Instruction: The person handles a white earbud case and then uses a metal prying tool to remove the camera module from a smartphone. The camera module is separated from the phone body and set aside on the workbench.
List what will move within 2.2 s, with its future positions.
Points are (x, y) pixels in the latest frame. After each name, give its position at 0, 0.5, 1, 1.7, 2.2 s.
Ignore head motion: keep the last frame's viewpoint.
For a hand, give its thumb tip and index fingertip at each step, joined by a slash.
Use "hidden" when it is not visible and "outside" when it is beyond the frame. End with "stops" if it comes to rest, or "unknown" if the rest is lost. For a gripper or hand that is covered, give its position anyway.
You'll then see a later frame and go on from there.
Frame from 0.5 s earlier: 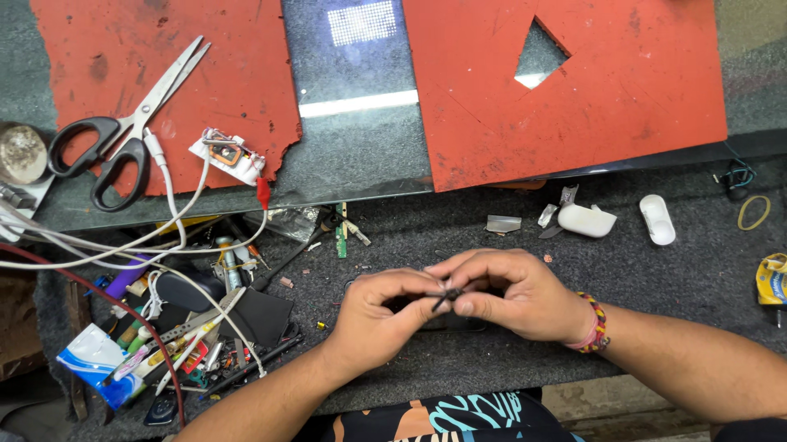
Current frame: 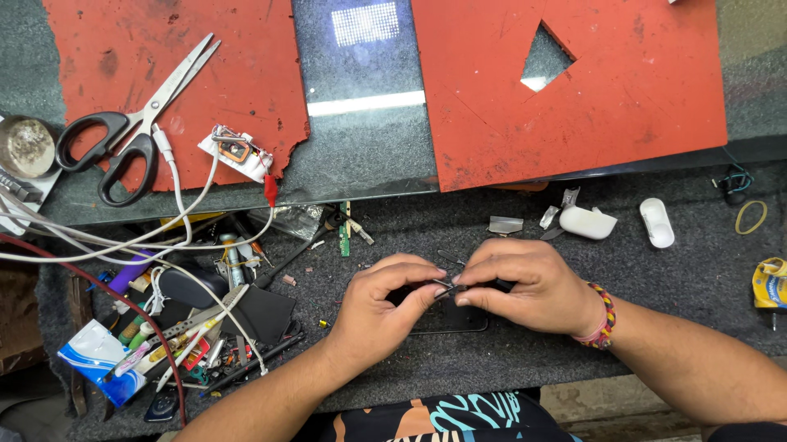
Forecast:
smartphone camera module: (450, 291) (452, 289) (599, 142) (579, 120) (584, 120)
left hand: (438, 292)/(440, 277) (439, 295)/(440, 277) (446, 302)/(445, 294) (441, 290)/(447, 280) (308, 256)/(309, 240)
right hand: (466, 300)/(463, 283) (470, 301)/(472, 284) (602, 165)/(623, 159) (592, 156)/(605, 141) (596, 154)/(605, 147)

